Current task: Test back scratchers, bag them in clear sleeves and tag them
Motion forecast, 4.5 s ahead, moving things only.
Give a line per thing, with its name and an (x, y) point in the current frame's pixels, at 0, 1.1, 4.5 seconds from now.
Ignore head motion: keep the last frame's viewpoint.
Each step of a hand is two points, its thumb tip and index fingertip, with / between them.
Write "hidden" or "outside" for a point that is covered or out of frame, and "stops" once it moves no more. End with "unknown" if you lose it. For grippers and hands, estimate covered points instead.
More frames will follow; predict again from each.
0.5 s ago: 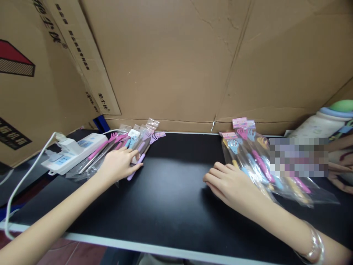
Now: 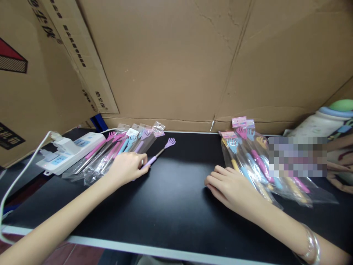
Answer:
purple-claw telescopic metal back scratcher: (160, 153) (219, 176) (257, 191)
purple back scratcher handle grip: (145, 167) (182, 175) (161, 168)
left hand: (150, 164)/(142, 166) (184, 175)/(184, 170) (160, 172)/(159, 172)
right hand: (210, 183)/(213, 188) (194, 175)/(192, 173) (244, 189)/(233, 189)

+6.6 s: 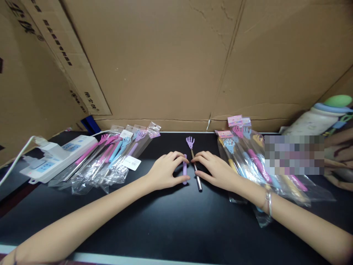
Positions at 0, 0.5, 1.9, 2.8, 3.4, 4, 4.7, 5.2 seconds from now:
purple-claw telescopic metal back scratcher: (194, 163) (194, 162) (193, 161) (197, 154) (218, 142) (220, 145) stops
purple back scratcher handle grip: (185, 169) (186, 167) (182, 169) (180, 162) (182, 162) (183, 163) (182, 161) (181, 161)
left hand: (190, 178)/(188, 164) (189, 173)/(187, 160) (186, 168)/(187, 165) (183, 161)/(185, 161) (186, 161)/(189, 160) (187, 164)/(189, 162) (185, 162)/(187, 158) (184, 162)/(187, 157)
right hand: (196, 171)/(192, 163) (195, 171)/(192, 163) (197, 169)/(190, 164) (205, 159)/(207, 162) (212, 145)/(213, 144) (211, 145)/(213, 146) (210, 147)/(213, 148) (209, 148)/(212, 149)

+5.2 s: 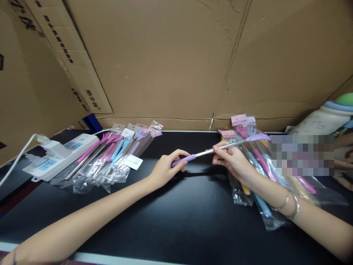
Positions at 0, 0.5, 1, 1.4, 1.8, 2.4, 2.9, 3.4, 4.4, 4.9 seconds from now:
purple-claw telescopic metal back scratcher: (226, 147) (226, 148) (229, 150) (227, 145) (227, 146) (229, 145) (226, 150) (225, 153) (222, 153) (227, 157)
left hand: (187, 162)/(190, 157) (186, 164)/(190, 157) (187, 163)/(190, 160) (188, 162)/(190, 160) (188, 162)/(192, 166) (189, 161)/(193, 172) (187, 162)/(190, 158) (190, 164)/(191, 160) (189, 161)/(188, 158) (183, 157)/(176, 152)
right hand: (213, 147)/(216, 149) (213, 148)/(215, 151) (217, 144)/(218, 152) (228, 136)/(221, 144) (229, 138)/(223, 147) (230, 139)/(224, 148) (225, 145)/(219, 151) (224, 148)/(218, 154) (206, 160)/(201, 155) (209, 156)/(214, 158)

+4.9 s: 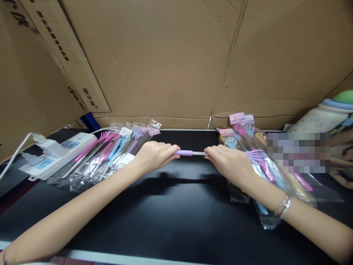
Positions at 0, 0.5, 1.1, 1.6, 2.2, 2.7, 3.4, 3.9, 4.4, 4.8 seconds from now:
purple-claw telescopic metal back scratcher: (223, 155) (224, 159) (225, 164) (227, 164) (219, 161) (206, 150) (177, 140) (184, 144) stops
purple back scratcher handle grip: (179, 153) (181, 160) (185, 165) (185, 165) (182, 168) (172, 161) (186, 176) (189, 177) stops
left hand: (180, 155)/(174, 151) (180, 161)/(175, 164) (184, 167)/(176, 165) (185, 167)/(179, 166) (189, 168)/(187, 165) (180, 160)/(179, 158) (190, 155)/(185, 158) (192, 165)/(190, 157) (193, 169)/(192, 157) (192, 169)/(192, 158)
right hand: (206, 154)/(211, 157) (206, 157)/(208, 159) (201, 165)/(205, 165) (201, 165)/(204, 165) (200, 164)/(197, 164) (210, 149)/(204, 147) (197, 169)/(191, 162) (187, 182)/(188, 168) stops

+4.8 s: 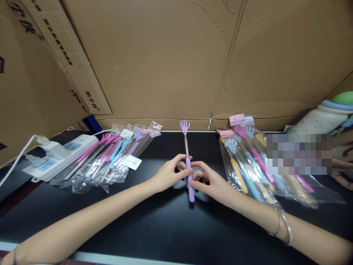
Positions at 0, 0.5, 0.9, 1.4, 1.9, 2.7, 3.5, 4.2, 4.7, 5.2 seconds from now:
purple-claw telescopic metal back scratcher: (186, 146) (187, 145) (187, 147) (191, 148) (191, 149) (193, 152) (176, 145) (187, 148) (196, 153) (206, 150)
purple back scratcher handle grip: (190, 180) (189, 180) (190, 182) (191, 186) (193, 186) (195, 187) (202, 159) (239, 150) hidden hidden
left hand: (193, 170)/(192, 159) (194, 172)/(191, 161) (195, 174)/(191, 163) (195, 177)/(193, 164) (195, 179)/(195, 165) (194, 181)/(191, 176) (170, 144)/(173, 140) (167, 148)/(162, 147) (124, 151)/(123, 151) (110, 149)/(112, 149)
right hand: (189, 182)/(187, 168) (191, 176)/(190, 162) (189, 180)/(190, 164) (190, 184)/(187, 168) (192, 184)/(189, 176) (193, 184)/(193, 180) (206, 162)/(204, 160) (219, 150)/(218, 150) (280, 157)/(276, 152) (314, 155)/(314, 151)

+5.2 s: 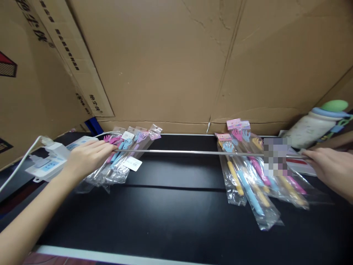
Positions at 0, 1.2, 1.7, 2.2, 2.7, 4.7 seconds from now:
purple-claw telescopic metal back scratcher: (204, 152) (192, 156) (199, 157) (203, 153) (189, 167) (192, 164)
left hand: (112, 150)/(114, 151) (158, 154)/(150, 158) (104, 151)/(97, 157) (107, 151)/(107, 150) (165, 166)/(157, 170) (118, 161)/(113, 163)
right hand: (304, 159)/(305, 155) (240, 158)/(242, 158) unknown

